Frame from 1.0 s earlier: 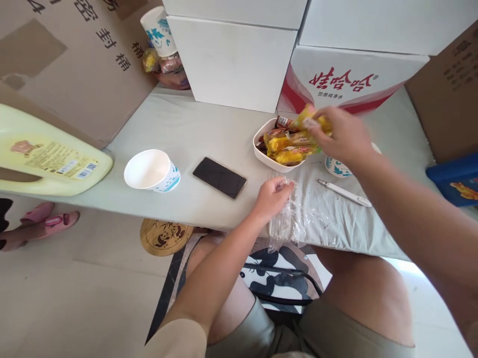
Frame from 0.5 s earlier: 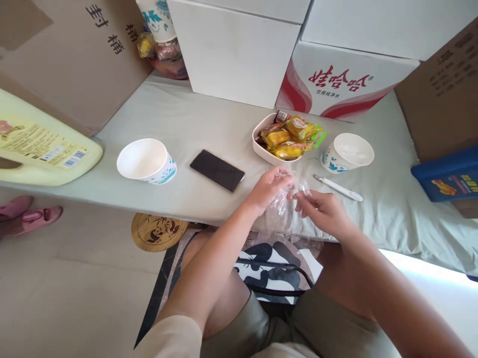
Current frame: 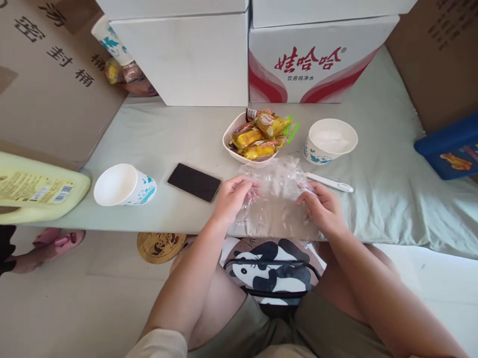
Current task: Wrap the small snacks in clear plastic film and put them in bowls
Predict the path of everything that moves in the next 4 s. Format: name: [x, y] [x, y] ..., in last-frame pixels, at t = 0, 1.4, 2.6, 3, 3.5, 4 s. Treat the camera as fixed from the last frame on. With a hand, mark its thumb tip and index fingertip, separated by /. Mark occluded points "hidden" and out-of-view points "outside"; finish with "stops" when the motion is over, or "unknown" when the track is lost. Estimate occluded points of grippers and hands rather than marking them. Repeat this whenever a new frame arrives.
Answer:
clear plastic film sheet: [274, 197] [277, 203] [284, 206] [285, 211] [271, 227] [284, 253]
left hand: [256, 183]/[256, 187] [241, 185]/[238, 170] [245, 184]/[241, 188] [256, 188]/[248, 192] [273, 193]/[263, 200] [281, 213]/[270, 220]
right hand: [301, 189]/[296, 192] [320, 189]/[317, 187] [331, 186]/[330, 190] [323, 207]/[320, 192] [286, 226]/[285, 226] [299, 262]/[290, 264]

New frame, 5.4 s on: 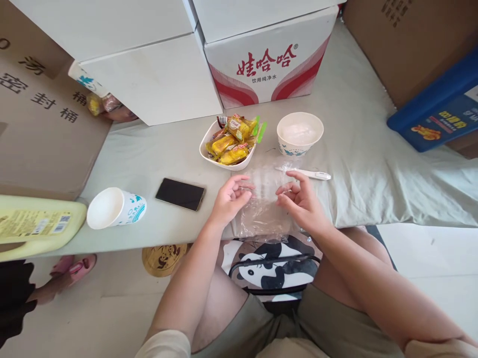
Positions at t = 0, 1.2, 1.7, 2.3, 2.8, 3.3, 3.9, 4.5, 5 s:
clear plastic film sheet: [263, 204] [257, 203] [295, 168] [279, 166] [269, 166] [270, 171] [275, 188] [288, 120] [297, 123]
left hand: [255, 194]/[250, 181] [252, 192]/[243, 184] [247, 189]/[241, 185] [249, 189]/[246, 188] [278, 181]/[273, 172] [276, 170]/[271, 173] [284, 188]/[274, 181] [287, 120]/[292, 118] [301, 134]/[297, 138]
right hand: [278, 195]/[283, 177] [274, 198]/[278, 190] [314, 174]/[315, 173] [301, 177]/[293, 173] [291, 188]/[281, 184] [282, 192]/[285, 178] [279, 185]/[272, 175] [294, 163]/[290, 157] [291, 167]/[283, 164]

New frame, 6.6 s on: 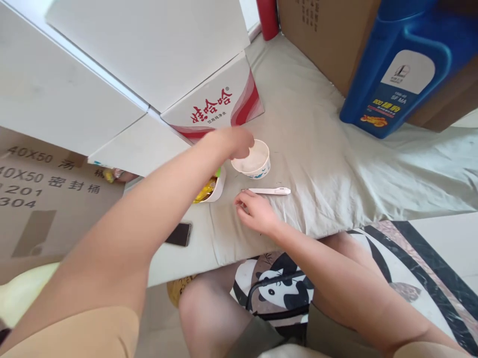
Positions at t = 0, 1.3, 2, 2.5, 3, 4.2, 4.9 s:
yellow snack packet: hidden [261, 140] [295, 60] stops
white paper cup with blue print: [253, 160] [280, 94] [258, 75] stops
white bowl of yellow snacks: [210, 188] [248, 158] [286, 79] stops
pink translucent bowl: [125, 176] [125, 176] [125, 176] [125, 176] [125, 176] [126, 186] [121, 218]
white paper cup with blue print: [102, 163] [102, 163] [102, 163] [102, 163] [102, 163] [102, 163] [116, 181]
pile of film-wrapped snacks: [112, 174] [112, 174] [112, 174] [112, 174] [112, 174] [112, 174] [114, 201]
right hand: [240, 207]/[234, 207] [285, 112]/[284, 110] [295, 164]/[291, 150] unknown

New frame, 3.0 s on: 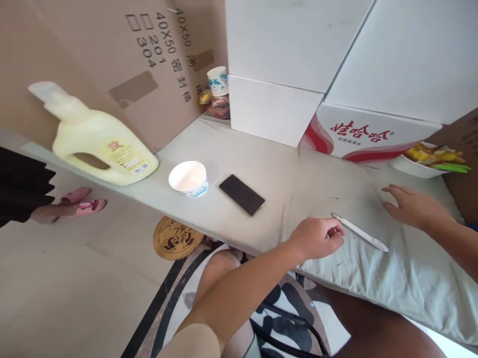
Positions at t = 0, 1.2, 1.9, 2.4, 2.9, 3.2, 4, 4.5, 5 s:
pink translucent bowl: [219, 108] [215, 115] [218, 140] [263, 130] [403, 157] [389, 195] [380, 191] stops
white paper cup with blue print: [218, 82] [218, 82] [238, 109] [256, 121] [270, 131] [270, 131] [279, 133] [289, 115] [320, 154]
pile of film-wrapped snacks: [213, 98] [213, 98] [217, 121] [251, 151] [255, 157] stops
blue and white snack packet: hidden hidden hidden [283, 173] [318, 183] stops
right hand: [380, 205]/[376, 197] [209, 131]/[208, 123] [220, 131]/[223, 139] [284, 109]/[291, 118] [445, 182]/[421, 181] [381, 214]/[372, 214] [316, 229]/[309, 225] [311, 230]/[302, 225] [324, 232]/[313, 227]

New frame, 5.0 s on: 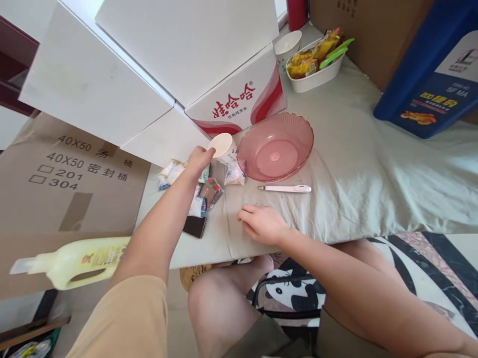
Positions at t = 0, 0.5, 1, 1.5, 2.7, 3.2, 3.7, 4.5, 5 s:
blue and white snack packet: [235, 174] [235, 173] [249, 211] [242, 202] [240, 201] [235, 197] [228, 195] stops
clear plastic film wrapper: [235, 174] [235, 173] [248, 212] [242, 202] [240, 201] [237, 198] [230, 196] stops
white utility knife: [285, 188] [285, 188] [285, 188] [285, 188] [285, 188] [285, 188] [262, 202] [225, 215] [237, 207]
left hand: [213, 152]/[209, 153] [240, 181]/[236, 171] [232, 208]/[245, 207] [234, 210]/[232, 198] [237, 205]/[236, 201] [232, 203]/[228, 193] [228, 205]/[220, 191] [230, 202]/[219, 192] [225, 202]/[218, 193]
right hand: [246, 223]/[239, 222] [240, 229]/[235, 229] [251, 203]/[250, 193] [245, 209]/[251, 194] [251, 212]/[245, 208] [257, 207]/[253, 203] [264, 203]/[261, 198] [244, 212]/[247, 207] [265, 197]/[262, 193]

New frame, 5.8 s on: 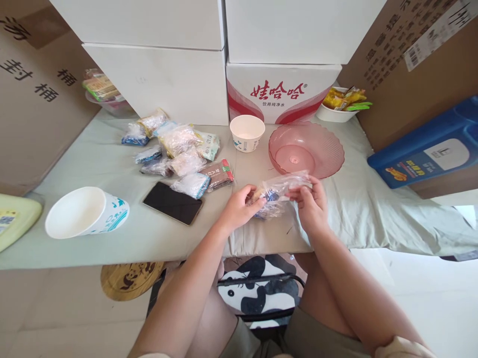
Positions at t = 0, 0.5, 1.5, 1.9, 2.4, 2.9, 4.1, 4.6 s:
blue and white snack packet: [266, 200] [259, 189] [267, 196] [270, 192] [269, 189] [265, 185] [286, 186] [294, 184]
clear plastic film wrapper: [281, 191] [262, 178] [272, 197] [270, 198] [267, 196] [260, 201] [266, 202] [255, 197]
left hand: [267, 199]/[262, 195] [255, 185]/[251, 184] [259, 188]/[267, 191] [255, 183]/[262, 181] [257, 183]/[264, 183] [250, 185]/[255, 187] [254, 188]/[259, 193] [235, 184]/[239, 185]
right hand: [302, 186]/[299, 181] [278, 207]/[275, 210] [274, 204]/[273, 189] [283, 198]/[279, 187] [283, 202]/[280, 184] [284, 197]/[287, 198] [277, 197]/[277, 182] [308, 187]/[293, 180]

